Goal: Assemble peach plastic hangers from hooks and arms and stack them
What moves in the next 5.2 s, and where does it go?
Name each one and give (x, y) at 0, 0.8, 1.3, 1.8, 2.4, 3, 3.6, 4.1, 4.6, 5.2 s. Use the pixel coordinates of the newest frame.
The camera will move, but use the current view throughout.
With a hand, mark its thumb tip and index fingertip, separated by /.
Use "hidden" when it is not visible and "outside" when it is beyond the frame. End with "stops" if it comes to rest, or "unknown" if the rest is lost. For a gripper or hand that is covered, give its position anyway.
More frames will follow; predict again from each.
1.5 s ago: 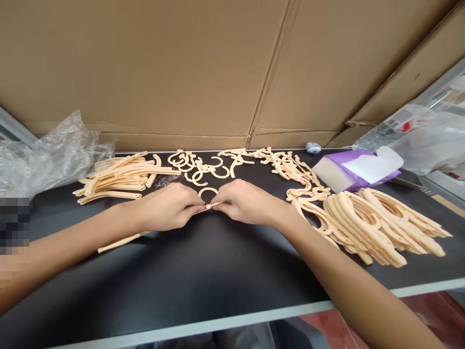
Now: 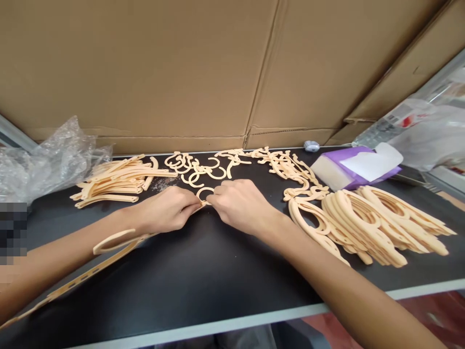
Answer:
peach folding hanger: (120, 250) (129, 269) (136, 274) (138, 268) (134, 267) (133, 261) (127, 222) (186, 92) (156, 153) (177, 160)
small peach hanger end piece: hidden (221, 216) (219, 218) (222, 222) (218, 212) (212, 209) (217, 198) hidden hidden hidden
left hand: (198, 205)/(192, 217) (195, 213)/(195, 220) (198, 215)/(198, 222) (196, 212)/(199, 216) (199, 213)/(197, 220) (197, 212)/(195, 219) (179, 172)/(183, 174) (198, 204)/(198, 195) (179, 167)/(183, 168) (192, 180)/(194, 186)
right hand: (218, 202)/(217, 209) (215, 216)/(228, 224) (211, 220)/(224, 228) (209, 224)/(222, 231) (219, 213)/(219, 219) (221, 207)/(222, 213) (213, 194)/(212, 194) (241, 156)/(238, 160) (227, 170)/(226, 166) (209, 183)/(207, 171)

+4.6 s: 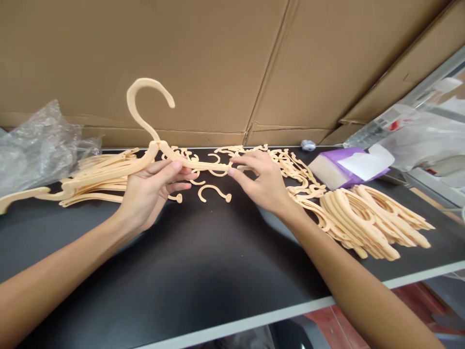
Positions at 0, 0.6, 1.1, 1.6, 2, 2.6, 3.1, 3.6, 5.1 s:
peach folding hanger: (158, 146) (181, 155) (201, 144) (209, 150) (211, 150) (193, 206) (198, 205) (211, 181) (321, 218)
left hand: (186, 162)/(188, 164) (198, 177)/(199, 183) (188, 159)/(183, 161) (183, 162)/(186, 166) (166, 146)/(173, 157) (196, 177)/(195, 179) (207, 191)/(208, 185) (211, 208)/(205, 160) (212, 226)/(221, 214)
right hand: (233, 167)/(231, 162) (215, 181)/(211, 168) (219, 179)/(214, 172) (229, 170)/(232, 181) (228, 171)/(239, 186) (213, 217)/(216, 215) (208, 216)/(213, 215) (215, 187)/(223, 192) (315, 225)/(334, 197)

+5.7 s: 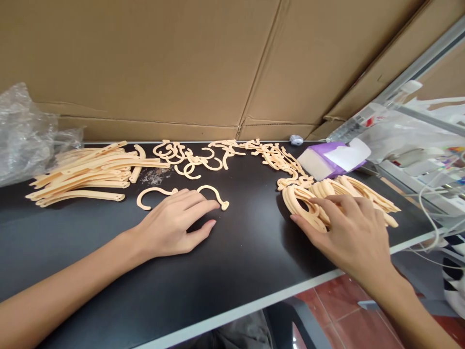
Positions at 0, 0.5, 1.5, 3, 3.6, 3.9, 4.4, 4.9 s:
peach plastic hanger hook: (213, 191) (213, 191) (209, 191) (182, 168) (172, 175) (177, 173) (180, 174) (174, 197)
peach plastic hanger arm: (81, 195) (81, 195) (93, 199) (207, 218) (212, 199) (214, 201) (227, 189) (236, 191)
left hand: (210, 217)/(218, 209) (215, 228)/(210, 232) (105, 206)/(121, 202) (189, 194)/(185, 192) (191, 197)/(189, 201) (193, 200)/(193, 199) (194, 203)/(194, 201) (198, 212)/(196, 211)
right hand: (299, 213)/(312, 201) (217, 205)/(224, 197) (225, 195)/(214, 184) (211, 225)/(206, 212) (222, 196)/(217, 201) (222, 196)/(219, 203) (221, 195)/(225, 188) (218, 197)/(217, 197)

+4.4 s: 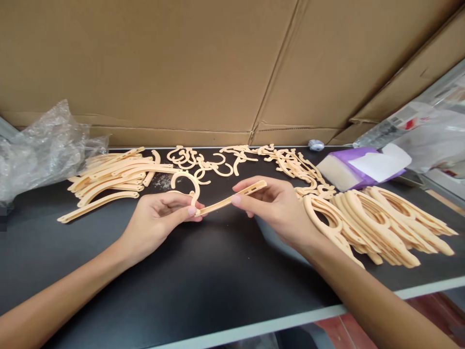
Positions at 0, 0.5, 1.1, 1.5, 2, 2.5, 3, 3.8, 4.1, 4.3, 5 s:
peach plastic hanger hook: (189, 180) (182, 203) (181, 217) (184, 237) (191, 238) (194, 236) (192, 230) (192, 231) (188, 228) (189, 231) (193, 232)
peach plastic hanger arm: (232, 199) (242, 201) (249, 210) (248, 215) (243, 223) (242, 229) (242, 228) (240, 227) (249, 217) (244, 221) (238, 234)
left hand: (201, 209)/(201, 208) (204, 219)/(202, 218) (195, 221)/(200, 211) (196, 223)/(200, 231) (191, 228)/(202, 232) (192, 228)/(203, 230) (190, 221)/(200, 224) (202, 222)/(202, 228) (197, 220)/(198, 226) (194, 222)/(199, 229) (193, 225)/(199, 232)
right hand: (227, 204)/(233, 196) (224, 206)/(224, 205) (230, 210)/(223, 211) (229, 211)/(223, 215) (227, 218)/(217, 223) (227, 221)/(219, 228) (228, 220)/(221, 228) (222, 227)/(218, 236) (231, 211)/(227, 220) (228, 216)/(220, 218) (226, 225)/(222, 234)

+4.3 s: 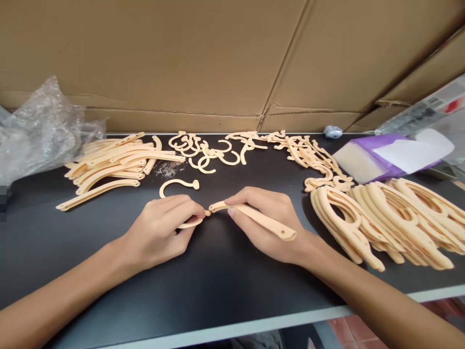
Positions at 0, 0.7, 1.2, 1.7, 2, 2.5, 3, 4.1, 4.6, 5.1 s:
peach plastic hanger hook: (191, 223) (195, 225) (191, 219) (207, 155) (186, 185) (207, 232) (206, 214) (200, 202) (201, 202) (204, 192)
peach plastic hanger arm: (254, 215) (246, 231) (252, 200) (258, 179) (245, 195) (250, 182) (256, 174) stops
peach plastic hanger arm: (98, 190) (98, 190) (98, 190) (98, 190) (98, 190) (98, 190) (117, 182) (142, 247) (138, 250) (112, 237)
left hand: (197, 213)/(202, 221) (195, 217)/(202, 224) (201, 211)/(206, 215) (197, 201)/(198, 201) (204, 215)/(216, 202) (192, 203)/(204, 199) (125, 182)/(123, 174) (159, 210)/(158, 205) (159, 213)/(165, 209) (165, 215)/(168, 216)
right hand: (233, 208)/(225, 210) (232, 218)/(227, 227) (234, 203)/(232, 206) (248, 180)/(245, 182) (232, 195)/(233, 200) (241, 176)/(241, 181) (249, 168)/(248, 174) (247, 169)/(246, 176) stops

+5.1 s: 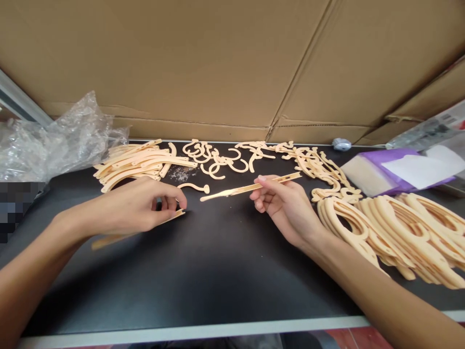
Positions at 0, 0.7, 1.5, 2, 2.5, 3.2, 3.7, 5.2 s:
peach plastic hanger hook: (216, 196) (217, 162) (183, 146) (183, 166) (202, 191) (203, 193) (208, 221) (215, 247)
peach plastic hanger arm: (264, 184) (260, 190) (231, 199) (177, 197) (170, 197) (178, 208) hidden (167, 207)
peach plastic hanger arm: (134, 231) (205, 216) (209, 219) (188, 231) (240, 195) (242, 211) (263, 201) (263, 213)
left hand: (179, 215)/(181, 216) (206, 210)/(214, 208) (208, 207)/(218, 193) (195, 193)/(190, 196) (208, 207)/(208, 212) (210, 207)/(213, 211) (213, 216)/(220, 217) (210, 217)/(210, 224)
right hand: (256, 177)/(257, 185) (251, 183)/(256, 194) (240, 186)/(233, 212) (190, 231)/(196, 225) (241, 210)/(236, 200) (244, 216)/(227, 210) (236, 198)/(232, 203) (236, 213)/(227, 208)

